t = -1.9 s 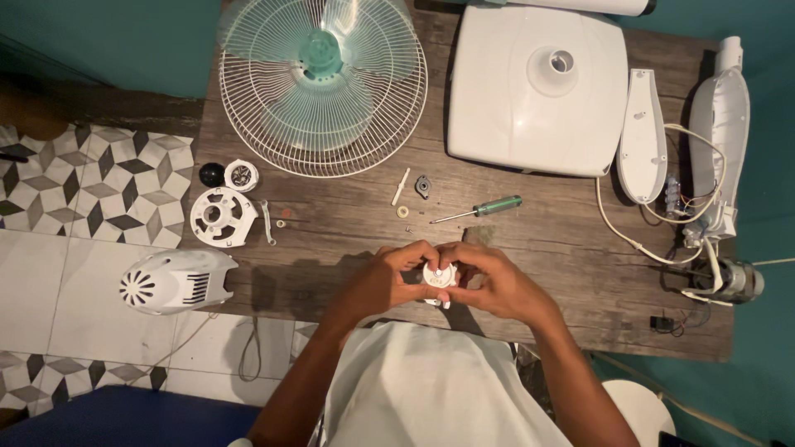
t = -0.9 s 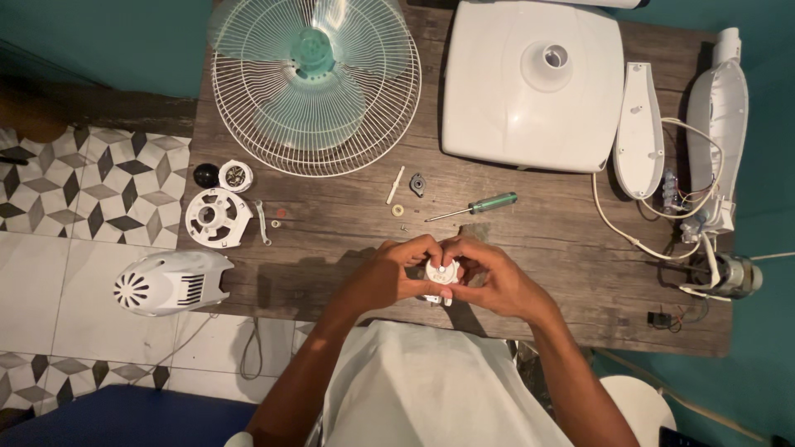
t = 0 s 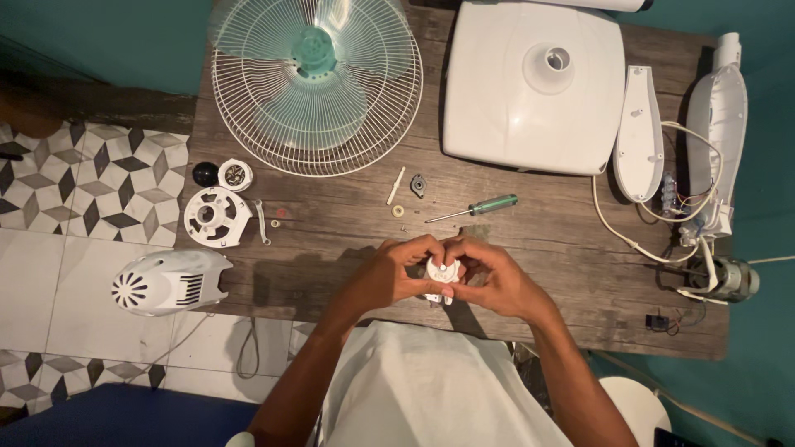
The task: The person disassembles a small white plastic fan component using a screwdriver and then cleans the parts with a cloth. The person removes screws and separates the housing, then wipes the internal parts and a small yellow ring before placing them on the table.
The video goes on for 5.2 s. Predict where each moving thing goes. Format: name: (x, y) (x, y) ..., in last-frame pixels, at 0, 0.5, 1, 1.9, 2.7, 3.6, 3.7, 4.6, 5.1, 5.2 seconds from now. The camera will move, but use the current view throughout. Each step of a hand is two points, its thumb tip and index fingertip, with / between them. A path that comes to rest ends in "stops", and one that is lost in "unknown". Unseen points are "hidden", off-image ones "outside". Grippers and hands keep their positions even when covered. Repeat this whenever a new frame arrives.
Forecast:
small white plastic gearbox housing: (442, 274) (440, 277) (439, 278) (439, 279) (444, 269) (462, 249) (462, 249) (467, 245) (468, 249) (467, 251)
left hand: (450, 297)/(435, 269) (448, 301)/(435, 273) (446, 299)/(434, 271) (445, 304)/(434, 275) (450, 295)/(444, 246) (451, 256)/(444, 223) (448, 258)/(448, 222) (450, 256)/(444, 231) (449, 265)/(447, 232) (446, 263)/(445, 233)
right hand: (444, 293)/(444, 266) (444, 296)/(443, 268) (440, 295)/(443, 270) (442, 299)/(439, 269) (446, 289)/(452, 252) (453, 274)/(467, 226) (460, 274)/(467, 226) (469, 269)/(477, 216) (473, 271)/(480, 220) (469, 274)/(474, 223)

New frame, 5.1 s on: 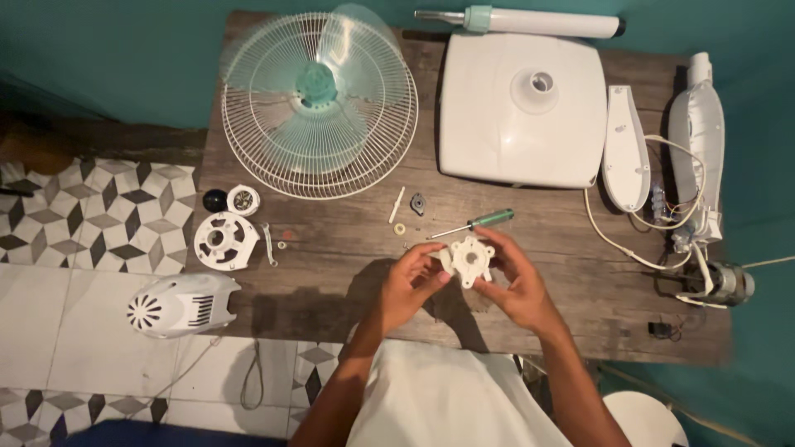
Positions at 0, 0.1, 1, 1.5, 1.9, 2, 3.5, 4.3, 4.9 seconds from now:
small white plastic gearbox housing: (467, 260) (466, 262) (444, 255) (370, 251) stops
gray-brown cloth: (455, 281) (455, 281) (455, 281) (455, 281) (455, 281) (455, 281) (481, 299) (470, 303) (485, 268)
left hand: (449, 277)/(446, 246) (446, 275)/(445, 247) (436, 285)/(427, 263) (366, 275)/(364, 263) (372, 269)/(368, 256) (376, 268)/(373, 259) (466, 311)/(458, 299) (457, 287)/(442, 283) (434, 256)/(423, 254)
right hand: (473, 282)/(477, 233) (469, 285)/(472, 236) (462, 279)/(470, 231) (468, 275)/(469, 260) (473, 274)/(479, 257) (477, 275)/(496, 256) (500, 260)/(504, 256) (492, 276)/(488, 267) (520, 254)/(502, 256)

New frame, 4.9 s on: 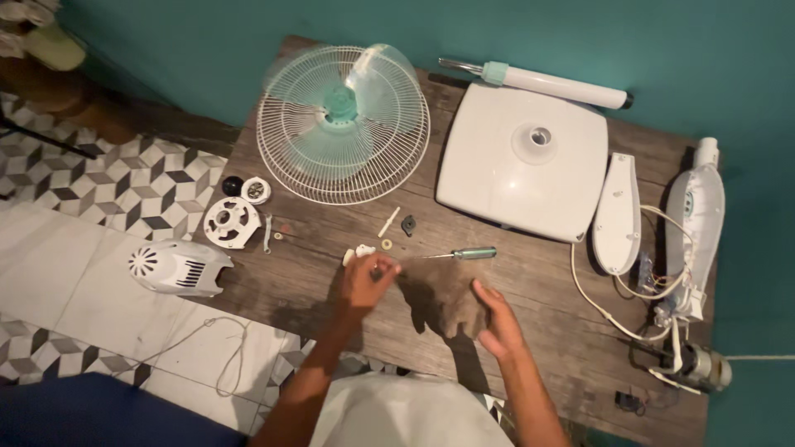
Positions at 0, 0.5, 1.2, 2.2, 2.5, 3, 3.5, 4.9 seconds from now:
gray-brown cloth: (447, 293) (464, 294) (394, 202) (383, 250) (384, 249) (384, 254) (382, 251) (376, 251)
thin white plastic shaft: (389, 222) (388, 217) (403, 177) (377, 185) (385, 198) (376, 183) (379, 186) (368, 184)
left hand: (397, 269)/(389, 266) (388, 225)/(379, 219) (397, 192)/(400, 179) (379, 181)/(384, 182) (386, 193)/(398, 199) (369, 174)/(390, 183) (377, 178)/(393, 187) (363, 175)/(384, 189)
right hand: (478, 283)/(463, 284) (500, 295)/(477, 284) (410, 202)/(409, 189) (388, 220)/(387, 214) (395, 218)/(389, 213) (395, 219)/(388, 219) (394, 218)/(393, 218) (388, 218)/(387, 217)

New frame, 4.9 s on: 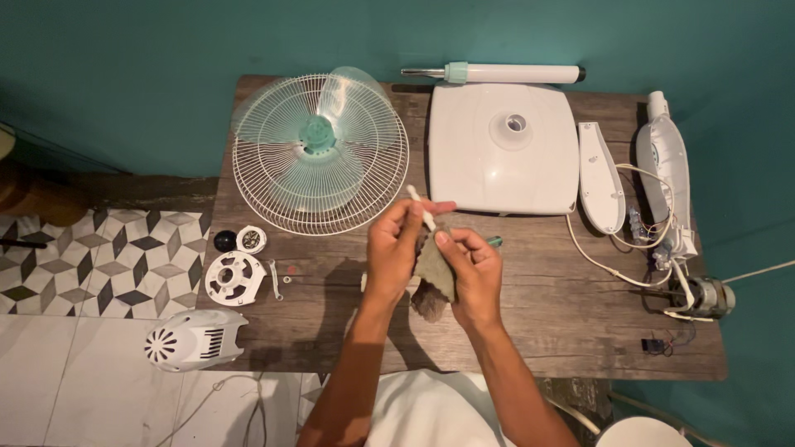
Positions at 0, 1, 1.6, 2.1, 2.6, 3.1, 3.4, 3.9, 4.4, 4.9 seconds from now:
gray-brown cloth: (434, 273) (441, 265) (440, 287) (441, 280) (443, 270) (440, 271) (440, 277) (442, 267) (444, 268) (464, 245)
thin white plastic shaft: (422, 210) (438, 219) (437, 227) (440, 220) (440, 220) (429, 220) (425, 219) (429, 227) (434, 223) (425, 218)
left hand: (417, 203)/(438, 211) (440, 220)/(453, 221) (440, 224)/(454, 227) (442, 224)/(460, 217) (443, 220)/(459, 224) (429, 212)/(448, 218) (424, 210)/(440, 208) (424, 214)/(442, 219) (433, 217)/(451, 218) (423, 231)/(434, 210)
right hand: (444, 238)/(441, 237) (451, 239)/(451, 238) (458, 235)/(455, 239) (459, 234)/(456, 237) (454, 238)/(457, 236) (450, 245)/(453, 241) (451, 246)/(451, 245) (456, 241)/(445, 227) (444, 249)/(448, 237) (502, 230)/(490, 220)

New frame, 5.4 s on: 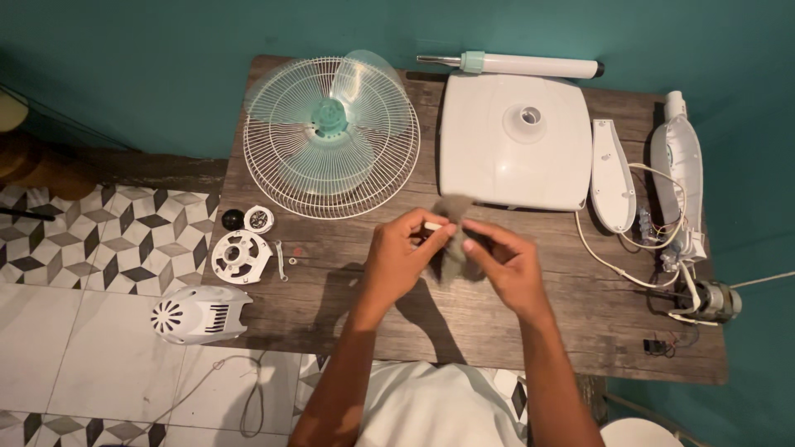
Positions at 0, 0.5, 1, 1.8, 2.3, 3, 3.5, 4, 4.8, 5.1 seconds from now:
gray-brown cloth: (455, 241) (454, 278) (454, 277) (453, 270) (445, 278) (446, 282) (447, 288) (447, 288) (464, 264) (449, 283)
thin white plastic shaft: (440, 228) (437, 230) (459, 232) (443, 228) (429, 224) (448, 230) (446, 230) (443, 232) (421, 232) (446, 235)
left hand: (449, 229)/(447, 224) (445, 223)/(441, 233) (461, 225)/(472, 235) (448, 218)/(442, 237) (425, 210)/(430, 226) (449, 220)/(456, 233) (444, 218)/(455, 225) (442, 213)/(442, 223) (409, 206)/(421, 214) (454, 234)/(455, 222)
right hand: (473, 249)/(467, 230) (461, 244)/(458, 246) (481, 246)/(482, 245) (460, 252)/(468, 248) (450, 258)/(460, 253) (463, 251)/(469, 247) (467, 253)/(468, 253) (465, 260)/(471, 256) (496, 255)/(486, 243) (461, 252)/(463, 242)

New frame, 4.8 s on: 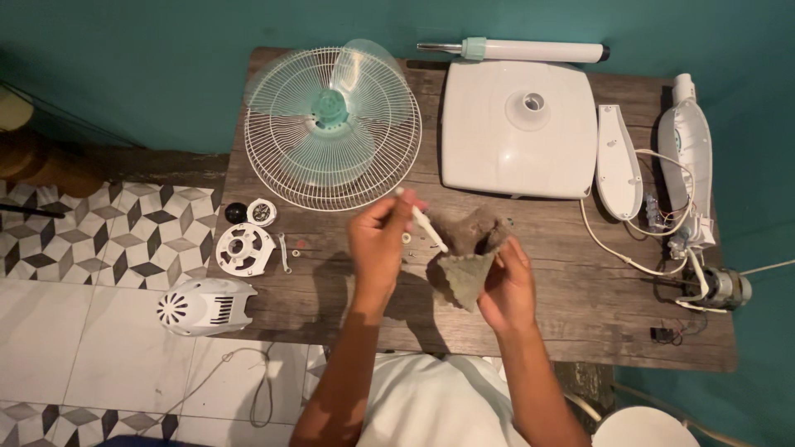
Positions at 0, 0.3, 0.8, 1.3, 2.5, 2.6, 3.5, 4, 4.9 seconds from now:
gray-brown cloth: (468, 253) (453, 272) (455, 272) (449, 266) (436, 243) (436, 238) (435, 272) (444, 247) (463, 272)
thin white plastic shaft: (424, 221) (449, 223) (452, 222) (443, 223) (457, 246) (459, 245) (475, 257) (503, 260) (494, 268)
left hand: (412, 195)/(423, 203) (457, 222)/(458, 209) (461, 222)/(464, 207) (438, 212)/(444, 210) (440, 222)/(429, 193) (444, 226)/(445, 215) (454, 254)/(456, 239) (429, 244)/(433, 233) (462, 280)/(478, 254)
right hand: (500, 244)/(490, 232) (465, 241)/(467, 231) (470, 240)/(471, 236) (469, 244)/(471, 237) (459, 262)/(455, 257) (462, 261)/(456, 257) (481, 258)/(471, 271) (517, 264)/(508, 273) (494, 259)/(498, 289)

